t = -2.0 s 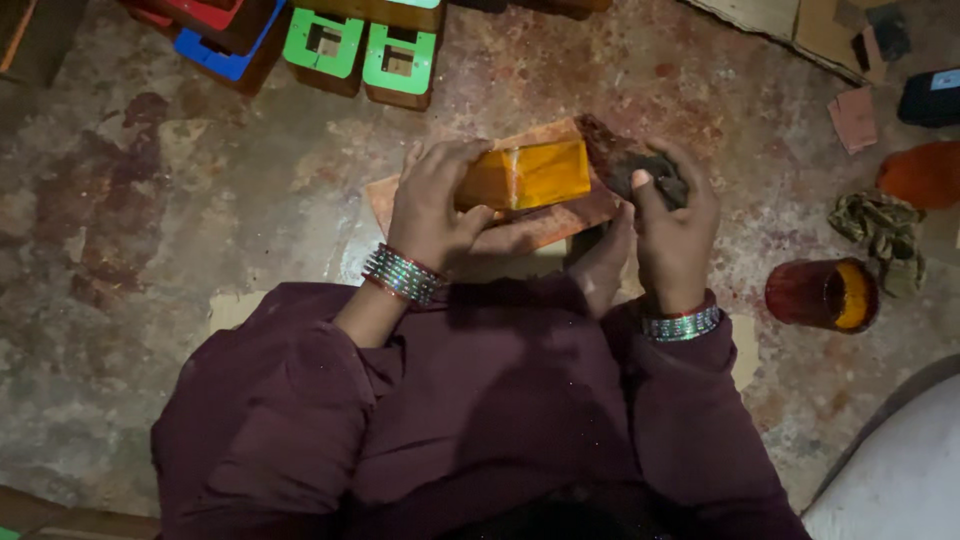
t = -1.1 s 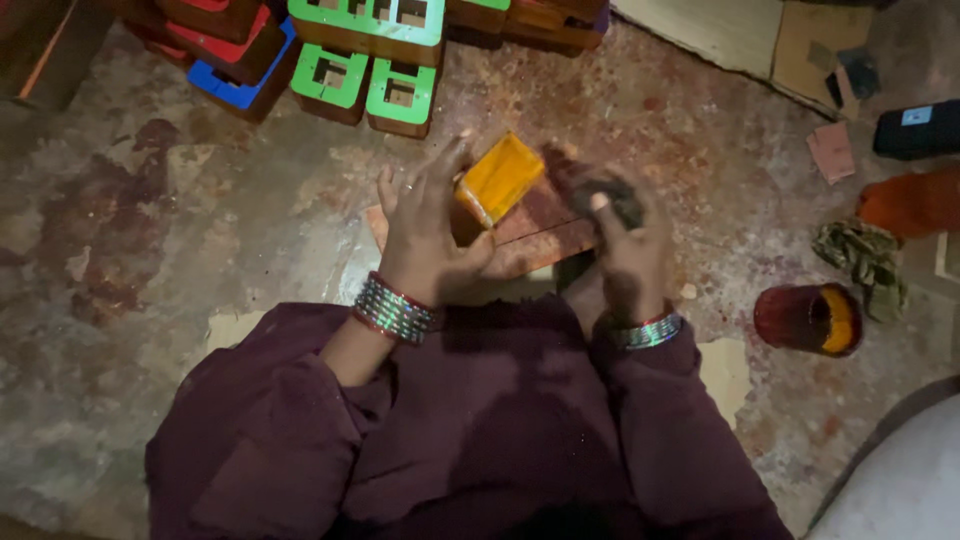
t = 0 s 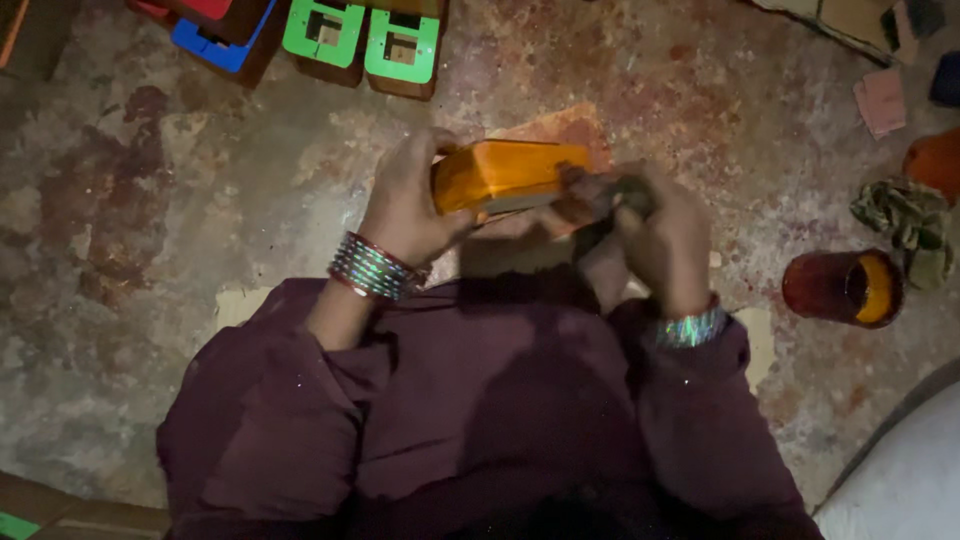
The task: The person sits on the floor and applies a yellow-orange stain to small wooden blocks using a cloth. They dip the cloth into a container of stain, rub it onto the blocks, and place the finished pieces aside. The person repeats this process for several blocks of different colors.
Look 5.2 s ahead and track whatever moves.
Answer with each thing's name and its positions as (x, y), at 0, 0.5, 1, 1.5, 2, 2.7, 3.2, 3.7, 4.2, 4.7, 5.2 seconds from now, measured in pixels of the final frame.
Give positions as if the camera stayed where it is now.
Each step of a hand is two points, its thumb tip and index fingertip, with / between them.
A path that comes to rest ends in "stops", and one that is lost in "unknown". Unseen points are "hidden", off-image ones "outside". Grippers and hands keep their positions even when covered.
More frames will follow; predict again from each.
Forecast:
wooden block with red slotted face: (507, 177) (510, 185) (501, 186) (499, 181) (458, 149) (434, 137) (368, 34) stops
dark stain-soaked cloth: (606, 195) (596, 171) (652, 148) (648, 150) (669, 128) (672, 126) (660, 137) (662, 91) (676, 82) (645, 109) (655, 85)
left hand: (486, 212)/(454, 148) (478, 230)/(463, 164) (443, 182)/(446, 135) (515, 211)/(486, 168) (489, 145)/(466, 134) (455, 119)/(433, 137) (394, 0)/outside (84, 238)/(32, 257) (142, 338)/(97, 364) (143, 377)/(76, 406) (132, 354)/(36, 381)
right hand: (628, 201)/(622, 172) (622, 190)/(618, 154) (666, 162)/(677, 130) (658, 159)/(670, 129) (680, 139)/(695, 111) (678, 138)/(691, 112) (667, 147)/(677, 121) (666, 98)/(680, 76) (679, 85)/(686, 69) (651, 111)/(666, 90) (654, 91)/(664, 65)

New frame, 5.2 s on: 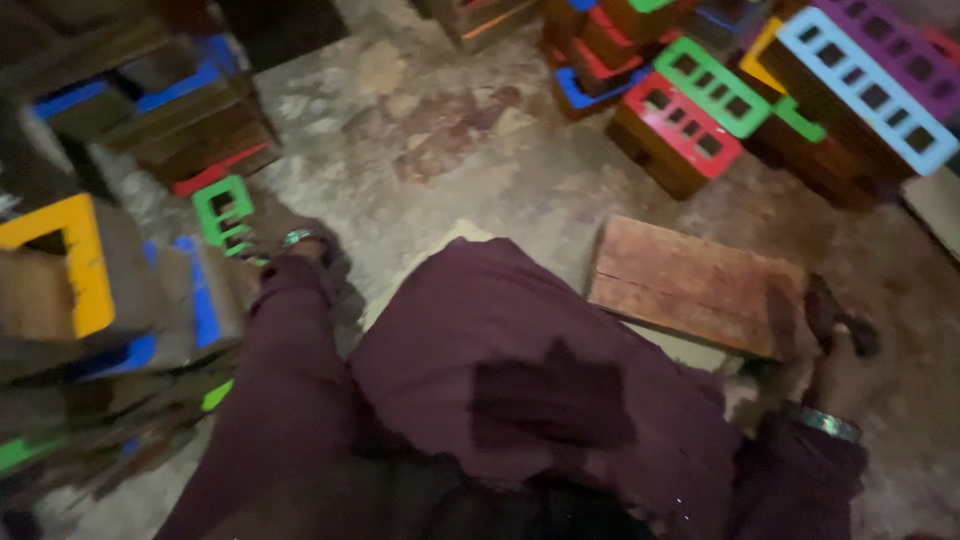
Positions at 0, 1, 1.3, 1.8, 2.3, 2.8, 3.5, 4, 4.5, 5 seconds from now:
wooden block with green slotted face: (228, 219) (356, 187) (458, 164) (694, 276) (675, 288) (681, 279) (666, 271) (672, 275) (665, 274) (661, 271)
dark stain-soaked cloth: (837, 318) (812, 327) (814, 331) outside outside outside outside outside outside outside
left hand: (322, 230)/(266, 203) (384, 218)/(304, 171) (437, 163)/(408, 140) (599, 278)/(639, 239) (580, 283)/(598, 199) (602, 277)/(630, 217) (592, 267)/(621, 217) (602, 281)/(626, 230) (596, 280)/(621, 227) (593, 271)/(621, 218)
right hand: (833, 322)/(854, 308) (816, 328)/(839, 322) (819, 335)/(845, 327) outside outside outside outside outside outside outside

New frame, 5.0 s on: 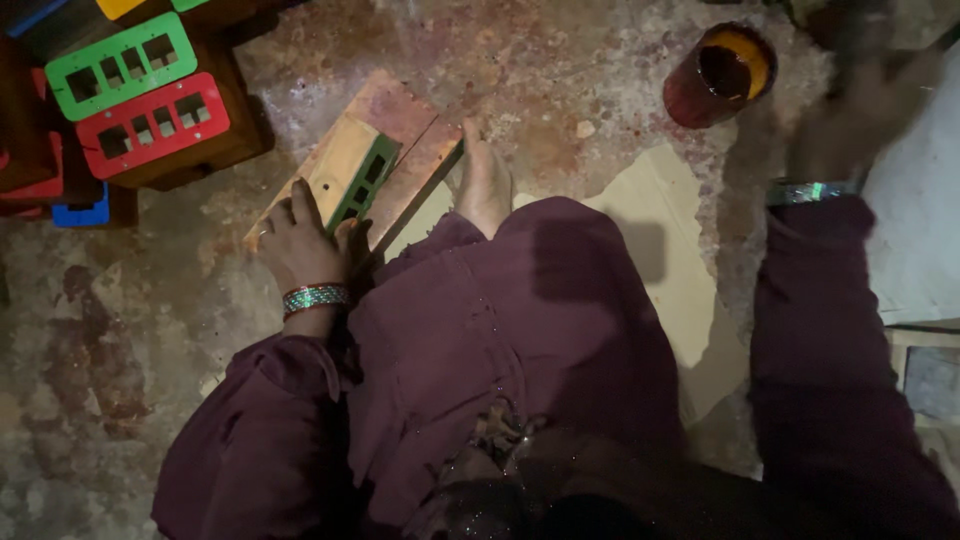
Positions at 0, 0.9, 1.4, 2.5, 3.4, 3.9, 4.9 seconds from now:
wooden block with green slotted face: (350, 180) (354, 177) (349, 181) (381, 156) (381, 156) (376, 161) (356, 184)
dark stain-soaked cloth: (852, 37) (822, 29) outside (364, 222) (360, 201) (450, 80) (450, 88)
left hand: (349, 223)/(296, 178) (356, 216)/(304, 175) (338, 208)/(235, 175) (294, 172)/(246, 175) (300, 188)/(258, 188) (385, 189)/(317, 150) (414, 179)/(326, 140)
right hand: (841, 50)/(862, 37) (824, 42)/(819, 42) outside (413, 207)/(378, 186) (410, 214)/(375, 193) (475, 89)/(450, 56) (484, 91)/(452, 54)

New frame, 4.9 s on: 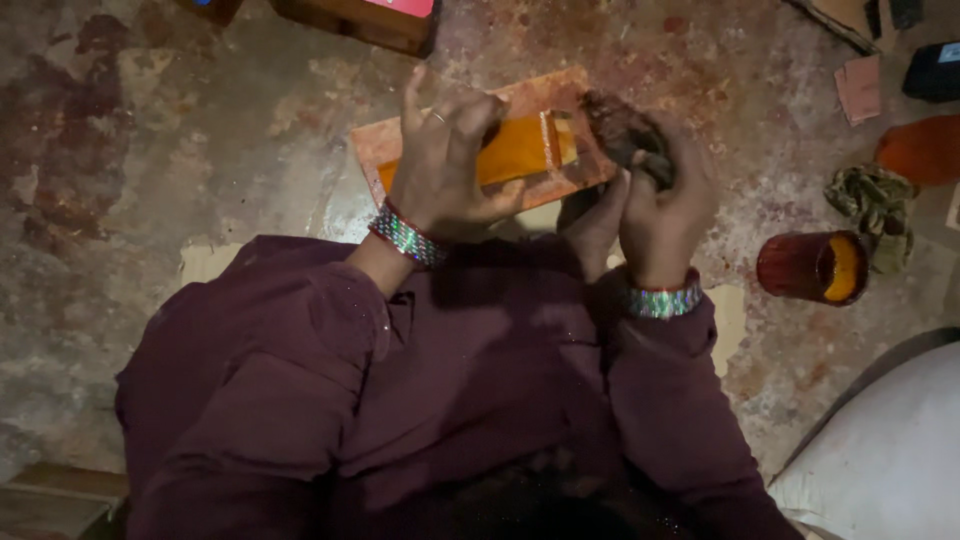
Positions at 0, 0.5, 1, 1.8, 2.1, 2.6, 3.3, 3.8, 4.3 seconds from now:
wooden block with green slotted face: (487, 154) (522, 160) (519, 151) (519, 130) (503, 133) (504, 146) (511, 142) stops
dark stain-soaked cloth: (626, 133) (615, 123) (595, 140) (626, 129) (604, 134) (596, 155) (612, 123) (602, 118) (612, 122)
left hand: (522, 180)/(496, 98) (535, 190)/(505, 114) (527, 184)/(499, 100) (508, 168)/(477, 66) (500, 181)/(465, 24) (529, 173)/(484, 58) (514, 185)/(479, 45) (514, 179)/(480, 40) (519, 173)/(479, 35)
right hand: (650, 158)/(654, 110) (651, 169)/(646, 131) (653, 165)/(640, 129) (650, 157)/(661, 115) (615, 154)/(629, 108) (612, 183)/(623, 142) (624, 153)/(639, 113) (612, 158)/(628, 122) (629, 159)/(643, 128)

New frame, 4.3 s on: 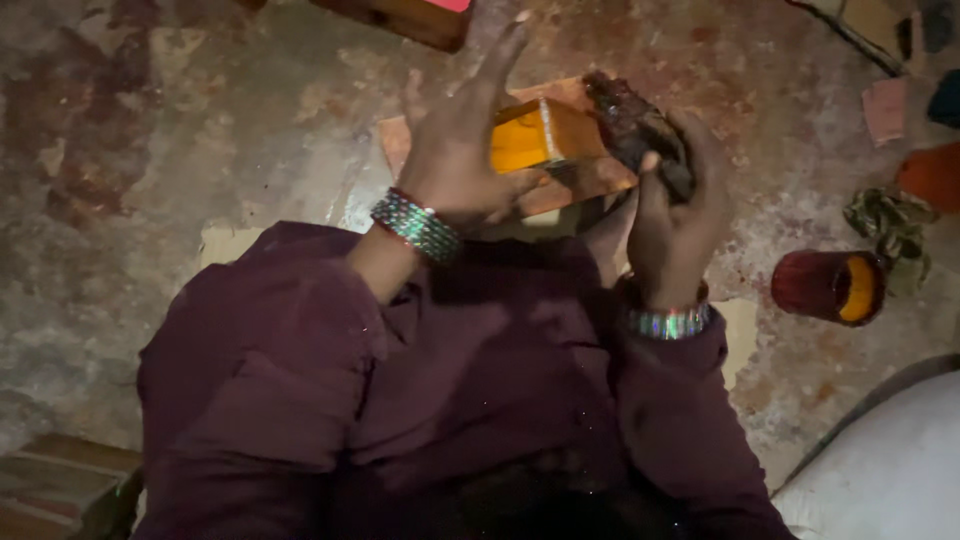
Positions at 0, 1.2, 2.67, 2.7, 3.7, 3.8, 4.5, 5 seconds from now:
wooden block with green slotted face: (537, 137) (538, 134) (557, 136) (557, 137) (558, 167) (565, 157) (553, 148) (547, 147)
dark stain-soaked cloth: (638, 129) (631, 164) (681, 150) (657, 154) (635, 152) (665, 145) (656, 153) (708, 164)
left hand: (539, 175)/(511, 34) (530, 170)/(498, 28) (565, 164)/(542, 92) (568, 168)/(544, 95) (566, 196)/(542, 126) (555, 189)/(531, 120) (555, 191)/(526, 58) (570, 183)/(524, 81)
right hand: (651, 167)/(668, 138) (651, 173)/(662, 132) (700, 180)/(716, 146) (690, 185)/(704, 150) (670, 180)/(678, 145) (681, 167)/(693, 123) (654, 175)/(672, 129) (710, 190)/(740, 147)

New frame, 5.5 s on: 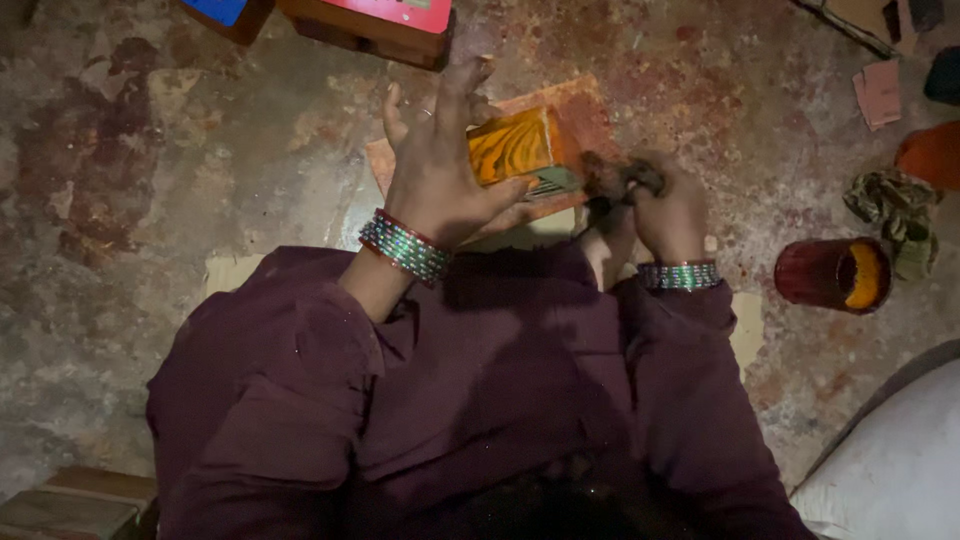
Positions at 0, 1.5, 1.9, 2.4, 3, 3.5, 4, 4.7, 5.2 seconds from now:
wooden block with green slotted face: (521, 153) (463, 126) (451, 131) (458, 127) (458, 127) (458, 127) (457, 131) (457, 134) (494, 135)
dark stain-soaked cloth: (621, 179) (646, 117) (638, 126) (628, 133) (627, 134) (646, 131) (650, 131) (638, 134) (639, 133)
left hand: (523, 184)/(473, 60) (507, 145)/(503, 107) (520, 156)/(517, 150) (512, 160)/(518, 156) (505, 109)/(505, 118) (470, 74)/(467, 74) (497, 167)/(499, 145) (489, 149)/(495, 153) (515, 151)/(527, 150)
right hand: (636, 178)/(640, 143) (645, 132)/(667, 98) (642, 144)/(665, 112) (630, 156)/(650, 123) (628, 149)/(649, 116) (648, 150)/(671, 118) (652, 149)/(672, 115) (643, 142)/(665, 121) (641, 148)/(660, 122)

